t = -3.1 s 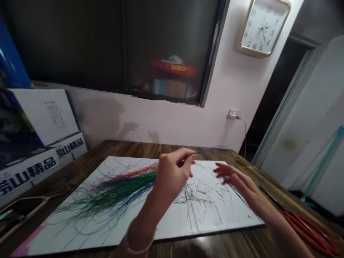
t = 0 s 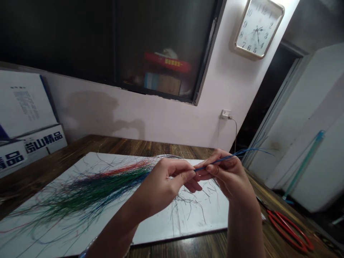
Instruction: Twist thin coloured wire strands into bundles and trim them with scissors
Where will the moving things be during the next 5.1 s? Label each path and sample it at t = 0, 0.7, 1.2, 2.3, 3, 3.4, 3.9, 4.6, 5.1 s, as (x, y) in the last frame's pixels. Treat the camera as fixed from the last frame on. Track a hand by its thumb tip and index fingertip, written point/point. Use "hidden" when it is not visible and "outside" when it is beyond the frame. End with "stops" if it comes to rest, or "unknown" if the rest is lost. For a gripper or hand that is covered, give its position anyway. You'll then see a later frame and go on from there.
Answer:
bundle of thin blue wire strands: (213, 163) (211, 164) (209, 161) (210, 162) (211, 165) (213, 166) (213, 162) (209, 168) (197, 163)
left hand: (196, 173)/(202, 188) (195, 174)/(201, 189) (193, 171)/(199, 181) (197, 173)/(202, 181) (196, 175)/(198, 185) (195, 174)/(196, 183) (190, 171)/(194, 176) (177, 187)/(186, 189) (203, 180)/(199, 186)
right hand: (206, 166)/(208, 166) (206, 165)/(211, 167) (213, 155)/(210, 156) (220, 154)/(217, 158) (243, 155)/(238, 150) (242, 149)/(237, 143) (242, 146)/(238, 138) (240, 149)/(235, 147) (208, 155)/(196, 156)

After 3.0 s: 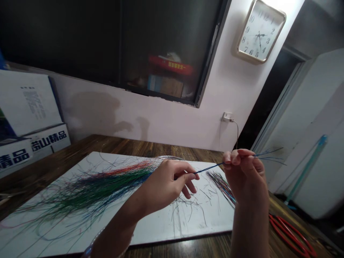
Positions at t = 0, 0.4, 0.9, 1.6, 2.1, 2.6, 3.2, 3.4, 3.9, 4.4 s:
bundle of thin blue wire strands: (214, 166) (216, 167) (216, 163) (212, 169) (200, 164) (209, 161) (211, 160) (212, 161) (212, 162) (211, 168)
left hand: (199, 175)/(201, 186) (198, 175)/(199, 184) (193, 171)/(197, 176) (180, 188)/(188, 190) (206, 180)/(202, 186) (209, 189)/(207, 195) (208, 187)/(207, 193) (209, 188)/(206, 194) (208, 190)/(204, 196) (207, 192)/(204, 198)
right hand: (246, 156)/(240, 152) (244, 151)/(240, 145) (245, 148)/(241, 141) (242, 151)/(237, 149) (211, 156)/(199, 157) (208, 166)/(207, 170) (210, 161)/(209, 166) (212, 161)/(211, 166) (210, 159)/(211, 166) (214, 158)/(214, 162)

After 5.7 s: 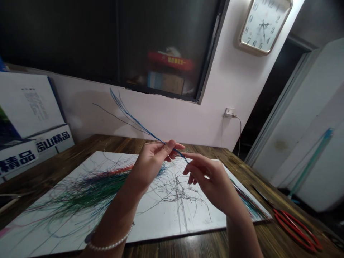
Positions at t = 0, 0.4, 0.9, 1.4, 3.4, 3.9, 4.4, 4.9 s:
bundle of thin blue wire strands: (164, 143) (169, 147) (165, 147) (166, 147) hidden hidden (188, 164) (204, 171)
left hand: (178, 141)/(185, 150) (182, 147)/(189, 157) (175, 145)/(179, 160) (172, 141)/(174, 157) unknown
right hand: (190, 168)/(181, 156) (196, 166)/(183, 162) (185, 174)/(177, 174) (182, 184)/(184, 198) unknown

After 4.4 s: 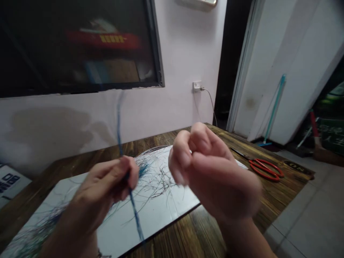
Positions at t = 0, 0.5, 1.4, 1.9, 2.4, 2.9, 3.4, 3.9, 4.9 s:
bundle of thin blue wire strands: (127, 176) (153, 173) (154, 180) (146, 173) (146, 182) (142, 184) (145, 184) (144, 179) (142, 183)
left hand: (131, 157)/(132, 183) (165, 181)/(162, 202) (155, 174)/(160, 163) (145, 166)/(143, 163) (145, 164)/(143, 165) (137, 164)/(135, 167) (137, 162)/(129, 166) (146, 162)/(142, 162) (140, 162)/(136, 165)
right hand: (178, 161)/(199, 163) (146, 157)/(141, 152) (146, 158)/(141, 156) (143, 172)/(146, 168) (142, 178)/(147, 170) (139, 173)/(151, 170) (142, 165)/(146, 170) (143, 171)/(143, 174) (144, 166)/(146, 171)

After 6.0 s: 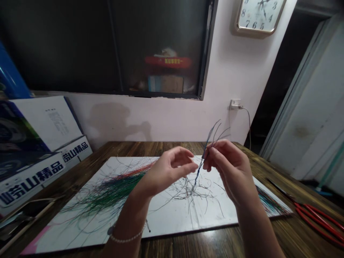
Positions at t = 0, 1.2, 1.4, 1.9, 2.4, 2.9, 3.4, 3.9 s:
bundle of thin blue wire strands: (200, 166) (194, 179) (194, 179) (194, 182) (195, 182) (196, 182) (198, 182) (199, 183)
left hand: (201, 166)/(196, 160) (197, 182)/(201, 190) (198, 184)/(199, 191) (198, 186)/(198, 193) (199, 186)/(200, 195) (200, 188)/(201, 196) stops
right hand: (210, 150)/(211, 153) (207, 152)/(200, 149) (212, 148)/(205, 145) (215, 148)/(208, 149) (219, 146)/(211, 143) (220, 146)/(216, 133) (221, 146)/(215, 137) (217, 148)/(214, 136)

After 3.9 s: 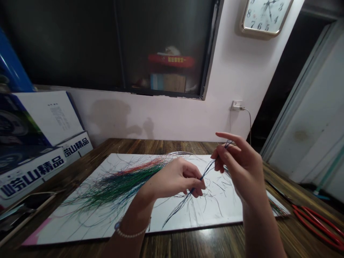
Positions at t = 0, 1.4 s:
bundle of thin blue wire strands: (200, 181) (201, 164)
left hand: (203, 186)/(203, 194) (204, 175)/(208, 179)
right hand: (219, 147)/(216, 135) (202, 157)/(199, 159)

